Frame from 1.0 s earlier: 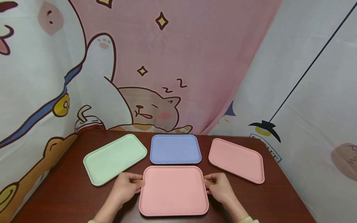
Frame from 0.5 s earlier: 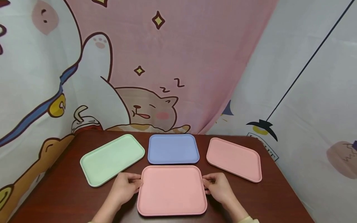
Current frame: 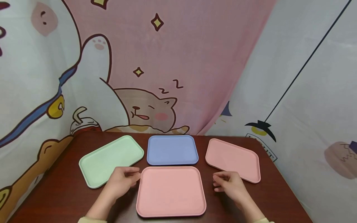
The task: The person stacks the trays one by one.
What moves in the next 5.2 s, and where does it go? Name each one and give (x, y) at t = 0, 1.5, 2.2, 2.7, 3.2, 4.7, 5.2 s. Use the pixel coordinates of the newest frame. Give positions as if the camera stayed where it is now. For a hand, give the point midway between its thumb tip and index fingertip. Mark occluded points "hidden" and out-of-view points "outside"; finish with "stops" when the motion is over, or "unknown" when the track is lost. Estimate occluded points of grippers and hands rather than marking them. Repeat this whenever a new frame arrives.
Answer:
pink plastic tray: (233, 160) (233, 160) (233, 160) (232, 158) (235, 159) (231, 150) (223, 149)
left hand: (144, 173) (204, 145) (218, 147) (212, 144) (213, 148) (208, 138) (200, 138)
right hand: (218, 177) (273, 169) (269, 168) (264, 167) (266, 167) (262, 160) (255, 157)

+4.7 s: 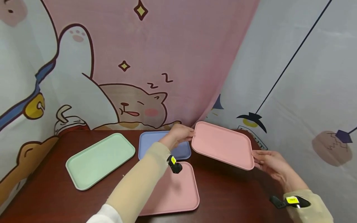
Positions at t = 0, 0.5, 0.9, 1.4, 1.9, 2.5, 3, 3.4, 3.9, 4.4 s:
pink plastic tray: (223, 145) (215, 144) (207, 145) (198, 148) (189, 151) (181, 156) (175, 160) (171, 165) (168, 172) (166, 179)
left hand: (200, 133) (191, 133) (183, 136) (172, 140) (162, 146) (153, 151) (147, 155) (142, 161) (138, 169) (136, 176)
right hand: (253, 153) (247, 150) (239, 149) (231, 150) (222, 152) (215, 157) (210, 160) (207, 163) (204, 169) (201, 175)

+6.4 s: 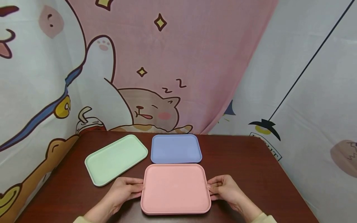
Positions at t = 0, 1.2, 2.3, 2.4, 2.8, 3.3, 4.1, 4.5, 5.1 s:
left hand: (148, 186) (145, 165) (151, 144) (152, 143) (154, 143) stops
right hand: (210, 188) (213, 169) (213, 150) (213, 150) (210, 148) (207, 149) (206, 148) (206, 150) (206, 151)

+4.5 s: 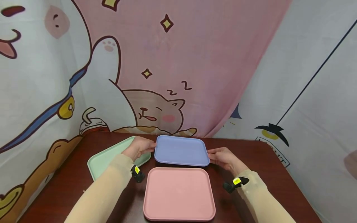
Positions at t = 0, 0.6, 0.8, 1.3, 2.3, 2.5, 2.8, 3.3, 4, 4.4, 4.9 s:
blue plastic tray: (182, 151) (181, 152) (181, 153) (180, 156) (181, 169) (181, 173) (181, 178) (180, 185) (179, 192) stops
left hand: (160, 144) (159, 146) (158, 147) (155, 150) (153, 162) (153, 165) (152, 170) (151, 177) (151, 185) stops
right hand: (210, 154) (211, 155) (211, 155) (213, 157) (217, 171) (218, 175) (217, 180) (217, 187) (216, 192) stops

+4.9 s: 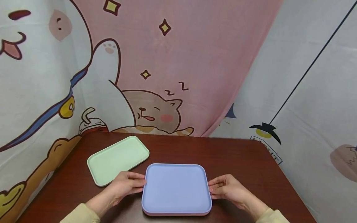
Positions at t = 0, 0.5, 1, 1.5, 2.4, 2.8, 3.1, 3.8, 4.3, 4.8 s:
mint green plastic tray: (118, 160) (118, 160) (118, 160) (118, 160) (118, 160) (118, 160) (118, 160) (118, 160) (122, 153) (121, 154)
left hand: (150, 182) (150, 182) (134, 173) (116, 164) (84, 167) (82, 170) (83, 170) (89, 170) (91, 170) (93, 169)
right hand: (212, 189) (212, 186) (212, 171) (200, 156) (171, 145) (163, 144) (159, 145) (153, 146) (149, 147) (147, 149)

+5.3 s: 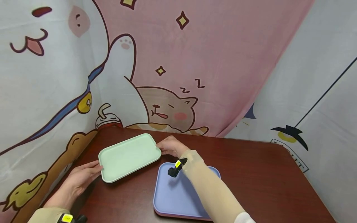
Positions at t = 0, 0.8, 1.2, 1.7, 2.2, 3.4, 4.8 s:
mint green plastic tray: (129, 157) (136, 156) (143, 159) (156, 161) (172, 163) (188, 175) (191, 184)
left hand: (106, 164) (110, 160) (116, 159) (128, 158) (143, 158) (160, 166) (164, 175)
right hand: (158, 148) (167, 146) (175, 150) (190, 156) (206, 161) (224, 177) (226, 187)

